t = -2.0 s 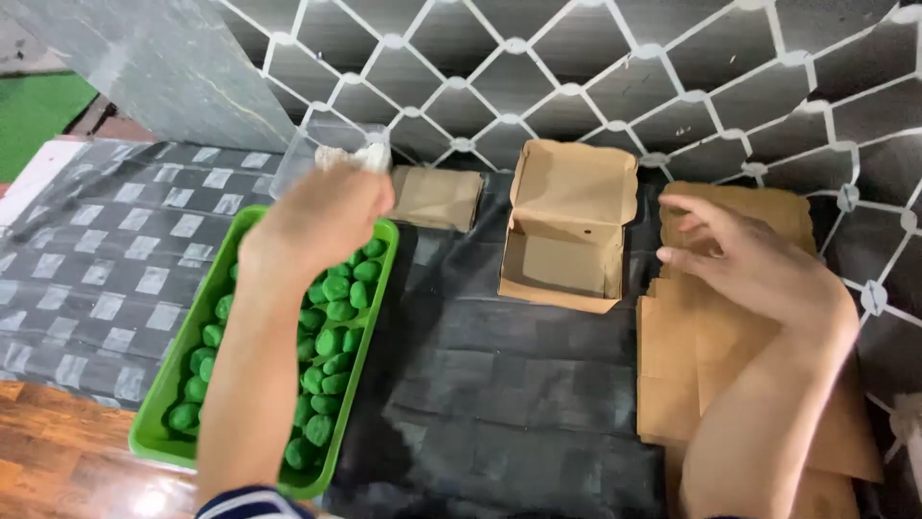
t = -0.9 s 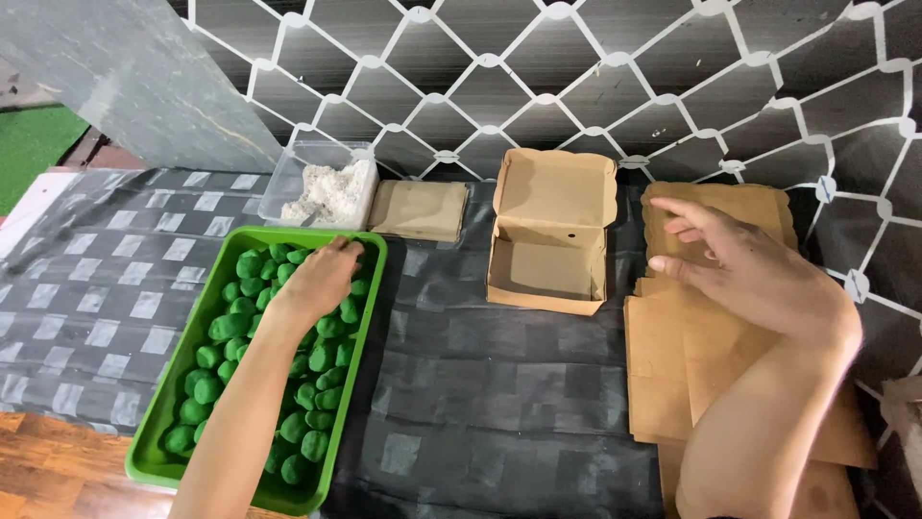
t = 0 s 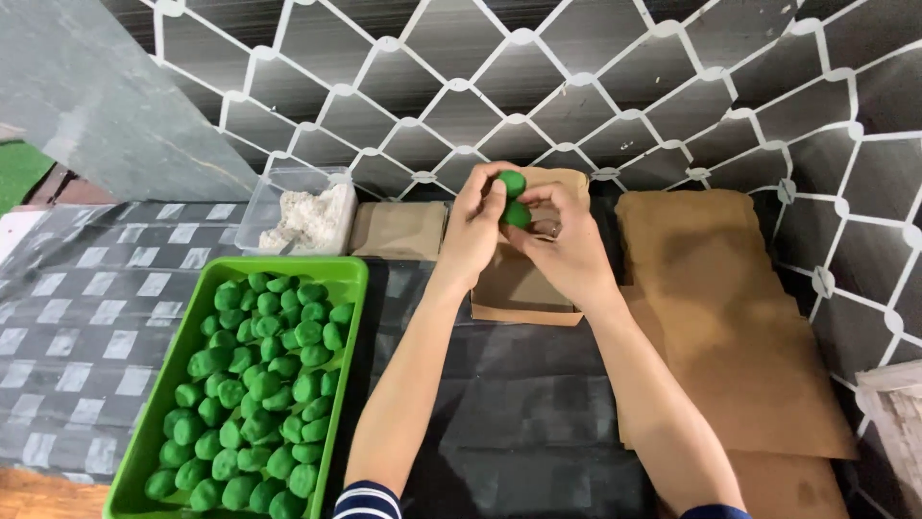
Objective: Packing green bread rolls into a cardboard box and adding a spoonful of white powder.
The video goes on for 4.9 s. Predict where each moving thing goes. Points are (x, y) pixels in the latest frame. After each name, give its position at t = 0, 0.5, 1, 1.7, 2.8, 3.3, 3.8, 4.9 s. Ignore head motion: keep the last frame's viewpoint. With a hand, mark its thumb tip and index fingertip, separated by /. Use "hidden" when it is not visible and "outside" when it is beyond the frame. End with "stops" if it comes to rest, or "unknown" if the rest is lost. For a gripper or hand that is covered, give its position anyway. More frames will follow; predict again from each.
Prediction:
green bread roll: (516, 215) (497, 256) (495, 275) stops
green bread roll: (510, 183) (437, 202) (460, 215) (452, 216) (519, 233) (520, 268) (513, 271) (508, 269)
left hand: (497, 183)/(518, 171) (422, 173)/(442, 195) (479, 199)/(468, 216) (472, 200)/(449, 206) (527, 247)/(520, 204) (478, 276)/(472, 273) (467, 279)/(472, 274) (497, 275)/(479, 255)
right hand: (508, 230)/(523, 198) (495, 272)/(477, 244) (501, 281)/(496, 258) (505, 284)/(513, 282) (512, 250)/(501, 217) (527, 276)/(522, 266) (532, 279)/(536, 280) (358, 286)/(335, 282)

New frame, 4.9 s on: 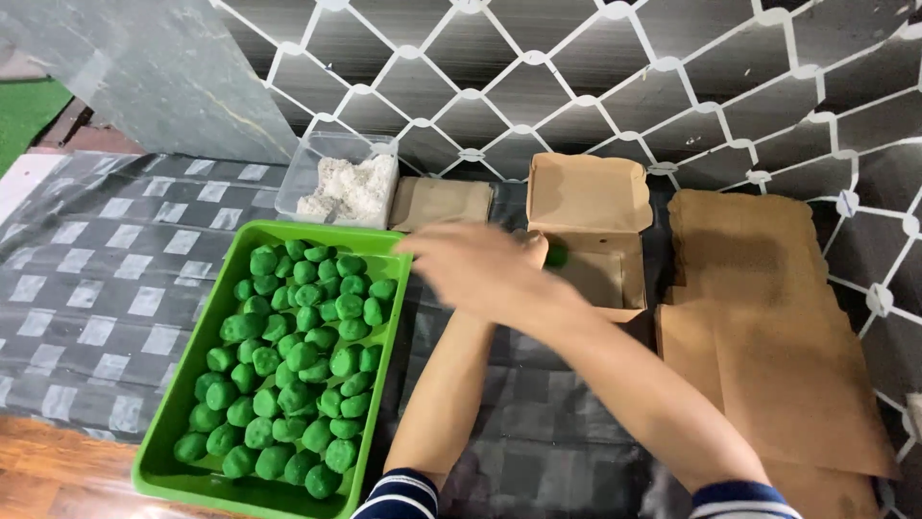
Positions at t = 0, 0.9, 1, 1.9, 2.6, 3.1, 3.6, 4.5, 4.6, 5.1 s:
green bread roll: hidden (465, 235) (551, 212) (589, 266) (579, 258) (578, 258) (581, 260) stops
green bread roll: (373, 311) (373, 311) (373, 311) (373, 311) (373, 311) (373, 311) (373, 311) (352, 330) (348, 334) (655, 226)
left hand: (544, 262)/(525, 239) (536, 263)/(526, 262) (530, 262)/(520, 269) (535, 263)/(531, 247) (536, 267)/(529, 257) (537, 267)/(530, 256) (537, 264)/(529, 258) (542, 253)/(536, 237) (549, 248)/(542, 233) (570, 249)/(567, 237)
right hand: (423, 261)/(393, 255) (462, 251)/(443, 227) (533, 236)/(528, 206) (610, 277)/(613, 282) (582, 265)/(601, 272) (597, 257)/(610, 271) (550, 253)/(552, 261) (353, 339)/(326, 340) (376, 332)/(338, 322) (626, 254)/(645, 206)

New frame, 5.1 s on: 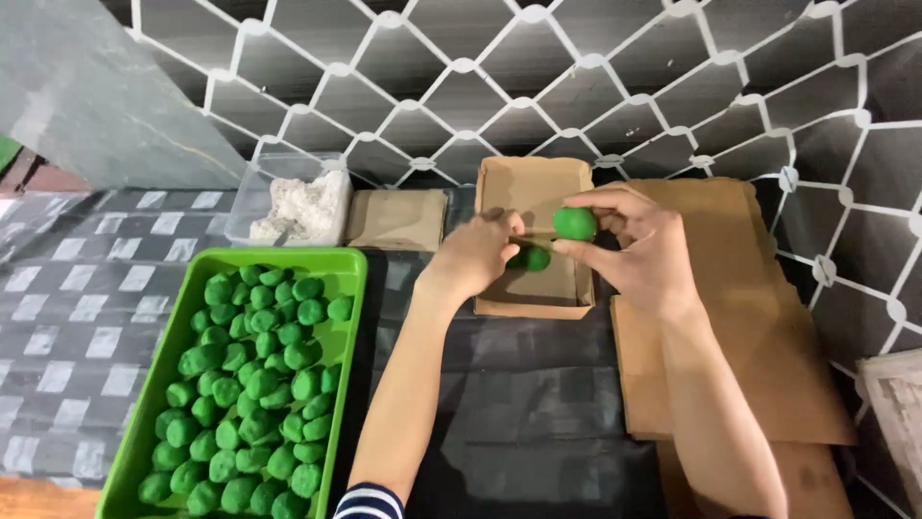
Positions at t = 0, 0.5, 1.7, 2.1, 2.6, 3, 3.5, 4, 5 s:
green bread roll: (575, 223) (566, 225) (560, 236) (563, 243) (561, 248) (560, 266) stops
left hand: (516, 250)/(514, 239) (559, 228)/(556, 212) (558, 240)/(555, 224) (562, 245)/(560, 231) (564, 253)/(556, 232) (550, 265)/(553, 253) (541, 262)/(561, 246) (538, 270)/(558, 262) (529, 260)/(545, 253)
right hand: (556, 252)/(567, 204) (560, 242)/(558, 201) (582, 239)/(575, 226) (582, 246)/(574, 218) (629, 226)/(618, 227) (595, 255)/(583, 255) (592, 256)/(580, 250) stops

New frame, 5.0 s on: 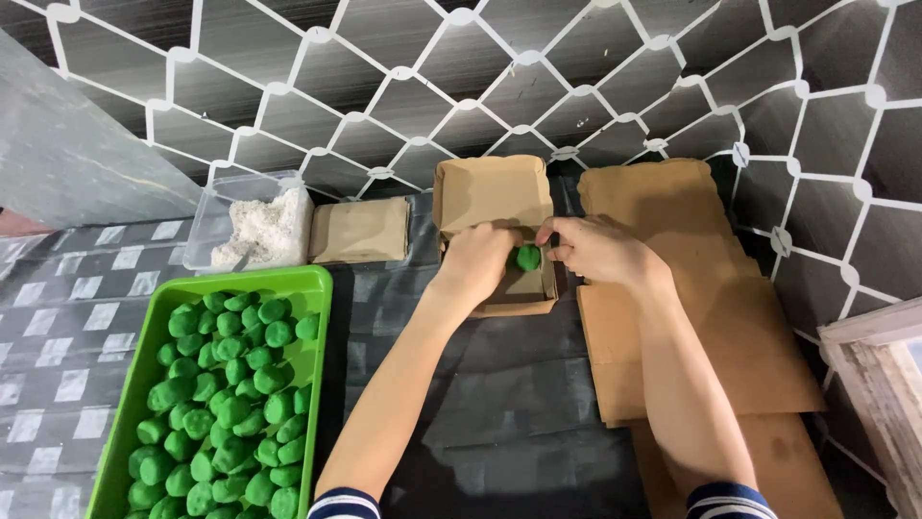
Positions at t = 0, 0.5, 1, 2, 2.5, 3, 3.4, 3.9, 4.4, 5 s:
green bread roll: hidden hidden hidden hidden hidden hidden hidden hidden (367, 291) (470, 224)
left hand: (492, 257)/(508, 249) (533, 265)/(533, 253) (500, 229)/(496, 230) (204, 228)/(185, 205) (339, 278)/(338, 263) (460, 282)/(445, 241) (436, 273)/(428, 247) (278, 343)/(277, 310) (353, 308)/(384, 278) (482, 254)/(473, 203)
right hand: (557, 251)/(543, 240) (554, 227)/(532, 216) (509, 210)/(500, 203) (535, 237)/(521, 235) (535, 267)/(531, 255) (537, 257)/(524, 259) (536, 239)/(520, 232) (511, 266)/(504, 238) (467, 289)/(446, 239) (469, 242)/(471, 206)

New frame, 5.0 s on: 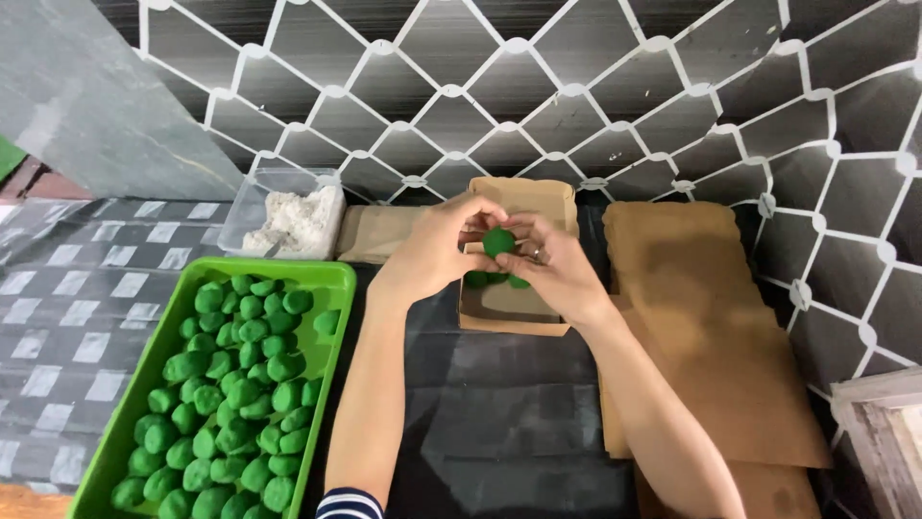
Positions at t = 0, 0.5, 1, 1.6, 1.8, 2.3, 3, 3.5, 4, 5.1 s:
green bread roll: (498, 242) (484, 298) stops
green bread roll: (297, 301) (297, 301) (297, 301) (297, 301) (297, 301) (328, 279) (389, 235) (503, 252) (513, 260) (504, 296)
left hand: (506, 272)/(504, 223) (463, 284)/(446, 269) (473, 291)/(454, 281) (469, 291)/(451, 297) (427, 258)/(411, 268) (315, 288)/(310, 289) (377, 242)/(404, 212) (500, 230)/(509, 268) (460, 255)/(448, 262) (470, 309)/(460, 287)
right hand: (496, 259)/(501, 225) (486, 309)/(484, 285) (490, 307)/(493, 304) (490, 302)/(490, 292) (497, 288)/(496, 289) (513, 265)/(500, 262) (515, 260)/(502, 251) (494, 267)/(501, 227) (513, 273)/(500, 243) (513, 308)/(509, 285)

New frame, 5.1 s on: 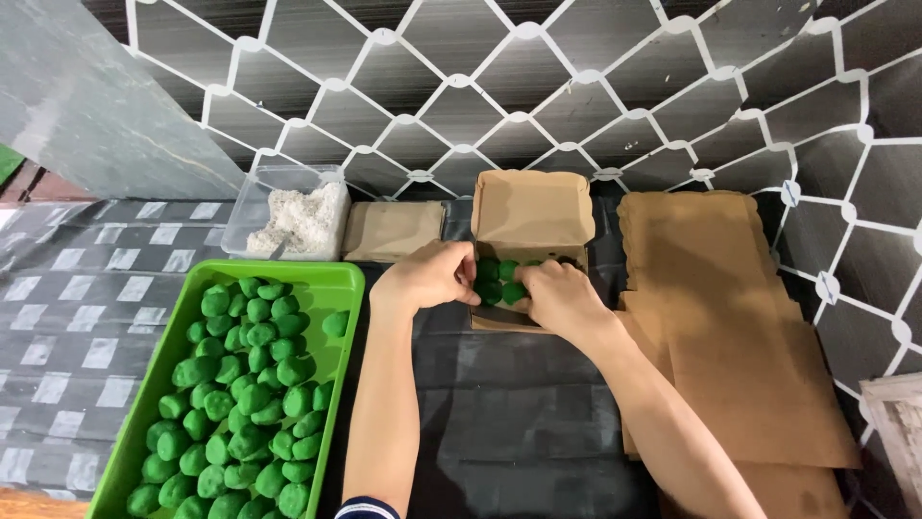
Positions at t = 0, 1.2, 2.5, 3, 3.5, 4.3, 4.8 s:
green bread roll: (334, 324) (334, 324) (432, 248) (510, 267) (546, 262) (534, 295) (534, 293)
left hand: (480, 307)/(468, 284) (464, 269)/(457, 273) (447, 271)/(448, 222) (521, 310)/(513, 243) (504, 266)/(479, 237) (474, 277)/(465, 284) (475, 281)/(469, 292)
right hand: (523, 304)/(518, 280) (532, 297)/(536, 306) (531, 279)/(518, 250) (524, 305)/(503, 252) (543, 277)/(533, 259) (539, 301)/(540, 289) (538, 299)/(532, 278)

